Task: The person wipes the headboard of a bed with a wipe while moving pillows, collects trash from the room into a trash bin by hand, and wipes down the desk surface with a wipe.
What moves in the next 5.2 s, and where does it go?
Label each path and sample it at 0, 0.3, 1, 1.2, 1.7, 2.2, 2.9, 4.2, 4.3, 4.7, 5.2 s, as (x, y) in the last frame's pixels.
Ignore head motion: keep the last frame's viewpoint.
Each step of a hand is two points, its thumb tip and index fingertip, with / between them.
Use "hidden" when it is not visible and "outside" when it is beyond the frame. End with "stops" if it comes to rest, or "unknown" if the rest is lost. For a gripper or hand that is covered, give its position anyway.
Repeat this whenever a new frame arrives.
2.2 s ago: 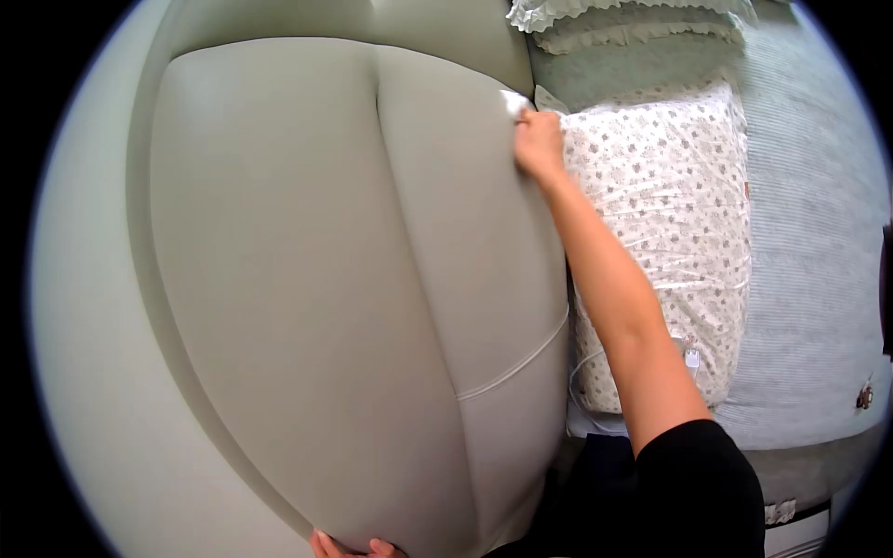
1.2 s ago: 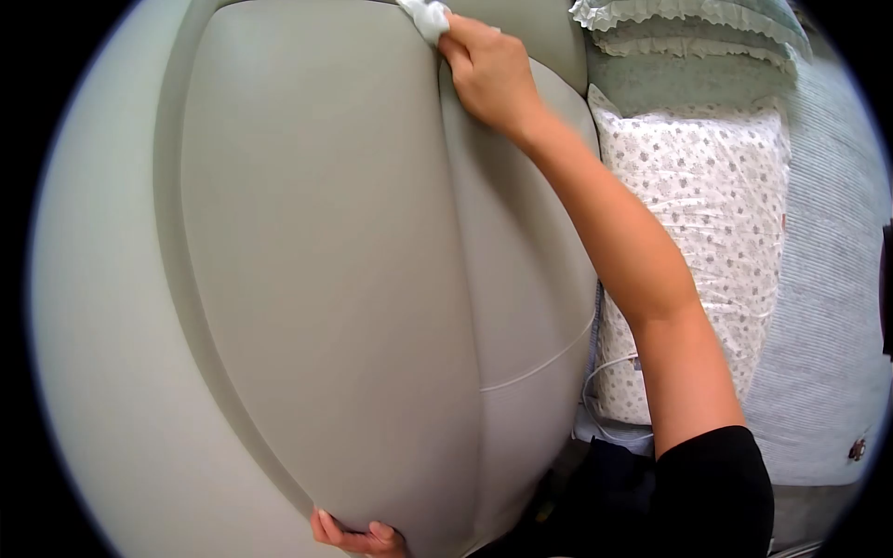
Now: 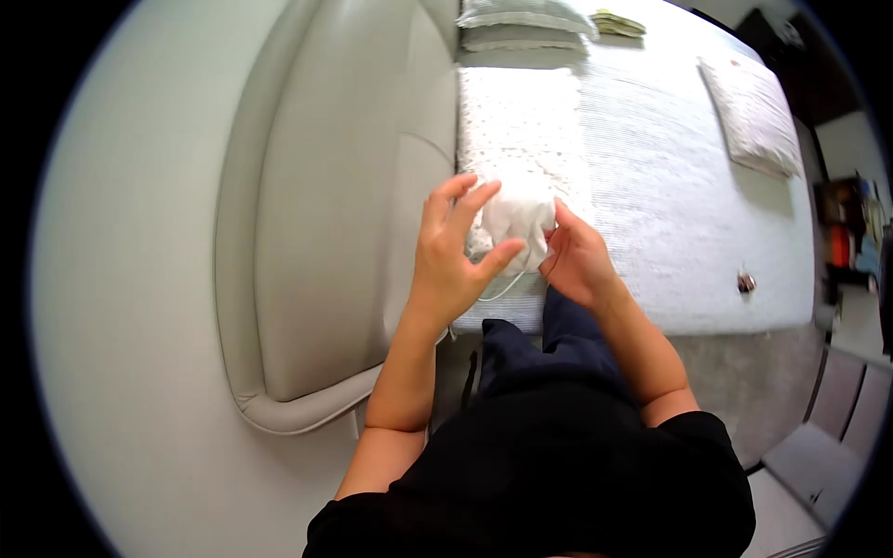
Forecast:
white wipe: (518, 226) (490, 293) (682, 296) (769, 309) (804, 353) (775, 401) (770, 448) (694, 539) (693, 539) (690, 540) (775, 481)
bunch of keys: (746, 283) (746, 283) (746, 283) (746, 283) (746, 283) (746, 283) (775, 315) outside outside outside hidden
left hand: (513, 240)/(490, 190) (486, 297)/(474, 281) (670, 269)/(665, 276) (775, 296)/(767, 299) (811, 347)/(815, 346) (756, 313)/(755, 301) (780, 312)/(778, 311) outside outside outside (756, 541)/(754, 543)
right hand: (558, 203)/(522, 195) (493, 306)/(485, 279) (683, 314)/(696, 286) (766, 319)/(767, 305) (798, 352)/(798, 348) (776, 406)/(776, 401) (771, 452)/(766, 452) (692, 541)/(686, 541) (691, 541)/(685, 541) (690, 541)/(684, 542) (760, 522)/(757, 523)

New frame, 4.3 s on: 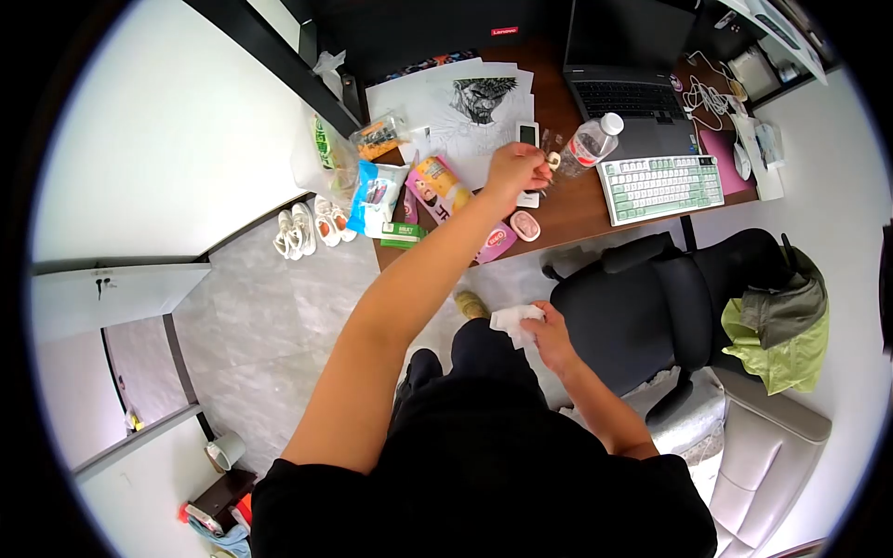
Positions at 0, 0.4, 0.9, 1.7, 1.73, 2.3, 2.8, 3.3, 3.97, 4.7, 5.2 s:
white wipe: (515, 322) (513, 314) (344, 448) (239, 517) (237, 520) outside outside outside outside outside outside
bunch of keys: (550, 165) (567, 194) hidden hidden hidden hidden hidden hidden hidden hidden hidden
left hand: (541, 156)/(542, 157) (559, 170)/(558, 164) (268, 358)/(261, 345) (273, 544)/(271, 546) (277, 547)/(276, 549) outside outside outside outside outside outside
right hand: (525, 322)/(526, 309) (520, 316)/(522, 303) (299, 385)/(293, 370) (235, 517)/(237, 518) (233, 520)/(236, 521) outside outside outside outside outside outside

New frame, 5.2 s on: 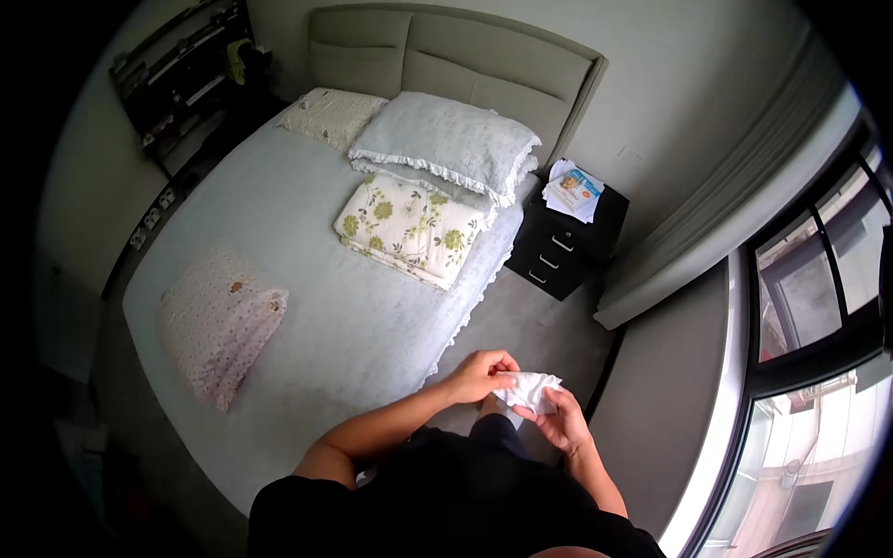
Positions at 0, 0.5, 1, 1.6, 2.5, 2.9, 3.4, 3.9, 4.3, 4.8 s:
white wipe: (529, 391) (523, 192) (550, 72) (461, 12) (445, 6) (558, 32) (532, 27) (597, 52) (602, 58) (585, 54)
left hand: (514, 381)/(517, 372) (506, 191)/(503, 199) (466, 107)/(466, 106) (445, 126)/(449, 126) (438, 142)/(439, 140) (442, 131)/(445, 127) (478, 101)/(480, 101) (441, 125)/(445, 123) (472, 109)/(475, 108) (487, 110)/(490, 110)
right hand: (549, 381)/(531, 375) (538, 181)/(525, 186) (552, 70)/(548, 70) (462, 18)/(461, 15) (449, 11)/(447, 10) (563, 38)/(556, 29) (537, 35)/(536, 30) (604, 58)/(602, 57) (610, 69)/(605, 58) (587, 60)/(587, 53)

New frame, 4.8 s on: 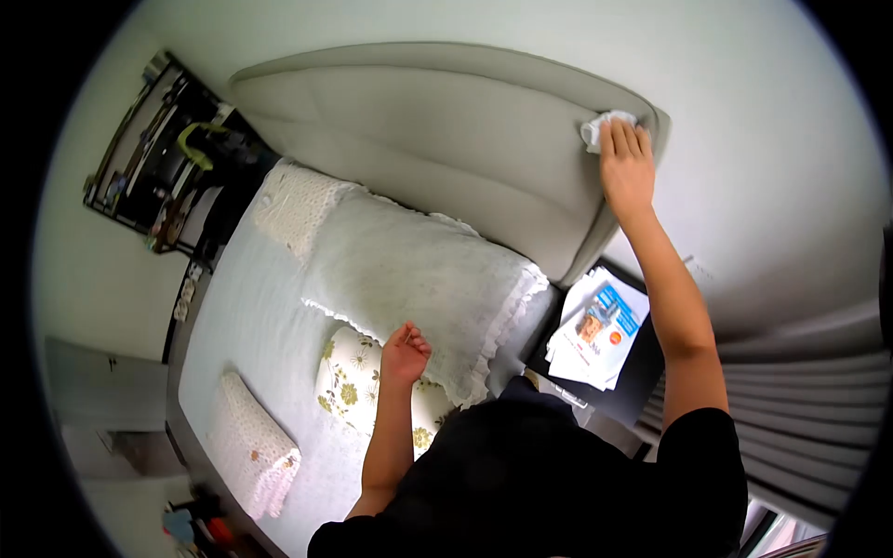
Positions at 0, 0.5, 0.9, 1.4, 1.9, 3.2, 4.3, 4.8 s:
white wipe: (606, 130) (482, 86) (534, 96) (346, 72) (300, 78) (462, 107) (575, 166) (535, 122)
left hand: (403, 326)/(407, 326) (379, 325)/(382, 324) (380, 279)/(353, 288) (406, 281)/(369, 291) (413, 286)/(377, 294) (372, 311)/(367, 311) (376, 348)/(375, 343) (387, 339)/(384, 334)
right hand: (613, 148)/(610, 124) (488, 103)/(490, 87) (519, 117)/(530, 94) (339, 91)/(350, 75) (307, 78)/(302, 74) (467, 94)/(463, 78) (573, 178)/(572, 162) (539, 136)/(528, 122)

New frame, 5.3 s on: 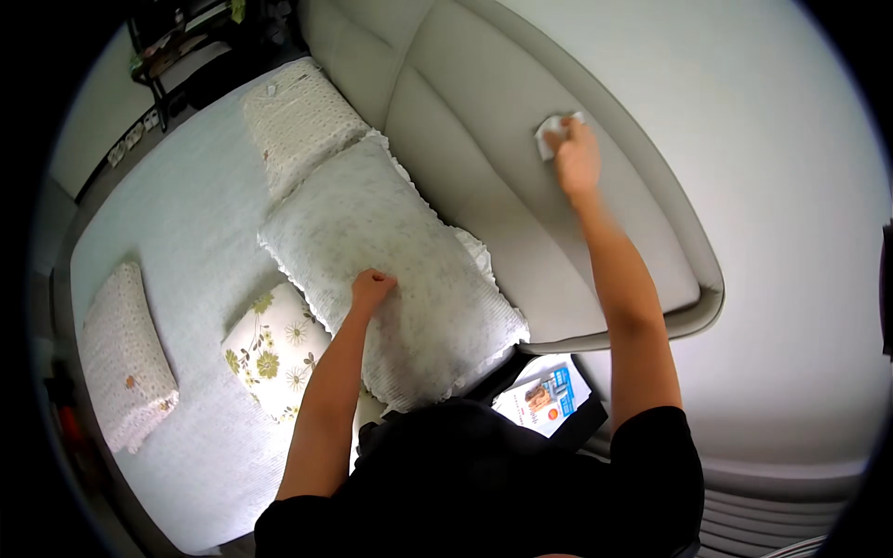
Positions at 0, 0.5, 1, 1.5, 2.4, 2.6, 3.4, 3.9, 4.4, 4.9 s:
white wipe: (555, 134) (460, 78) (420, 34) (397, 75) (386, 91) (389, 130) (492, 245) (545, 264) (554, 329) (683, 326)
left hand: (390, 279)/(381, 281) (393, 255)/(391, 261) (398, 256)/(394, 258) (396, 252)/(392, 254) (395, 251)/(391, 252) (394, 250)/(390, 252) (390, 263)/(391, 269) (400, 367)/(402, 361) (398, 427)/(396, 416) (419, 424)/(419, 413)
right hand: (549, 148)/(553, 139) (462, 85)/(465, 80) (424, 36)/(425, 35) (404, 81)/(402, 78) (387, 91)/(387, 85) (391, 129)/(394, 124) (497, 257)/(494, 254) (546, 280)/(543, 271) (550, 343)/(549, 337) (661, 339)/(674, 330)

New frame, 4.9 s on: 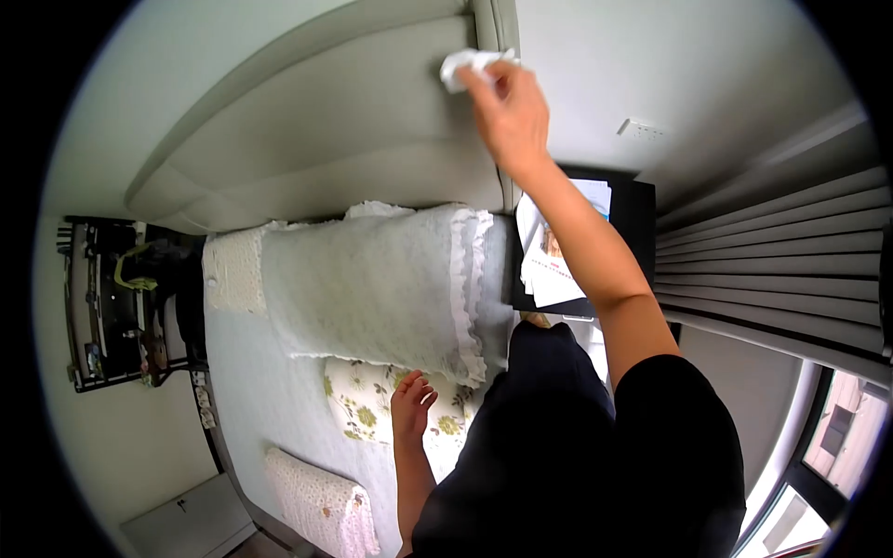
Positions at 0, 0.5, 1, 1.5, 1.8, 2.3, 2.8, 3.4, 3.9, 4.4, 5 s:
white wipe: (473, 68) (478, 37) outside (527, 114) (522, 27) (525, 164) (527, 151) (524, 179) outside (489, 164) (467, 359)
left hand: (419, 382)/(417, 372) (408, 358)/(406, 349) (418, 330)/(418, 322) (421, 320)/(421, 312) (431, 314)/(432, 307) (441, 319)/(440, 313) (460, 310)/(459, 304) (453, 330)/(452, 321) (437, 383)/(436, 374) (447, 476)/(443, 469) outside
right hand: (479, 107)/(463, 88) (497, 63)/(485, 39) (497, 10)/outside (524, 114)/(520, 104) (529, 54)/(524, 35) (521, 165)/(519, 161) (519, 167)/(525, 151) (512, 177)/(512, 170) (519, 22)/(501, 4) (500, 171)/(496, 167) (473, 357)/(474, 359)

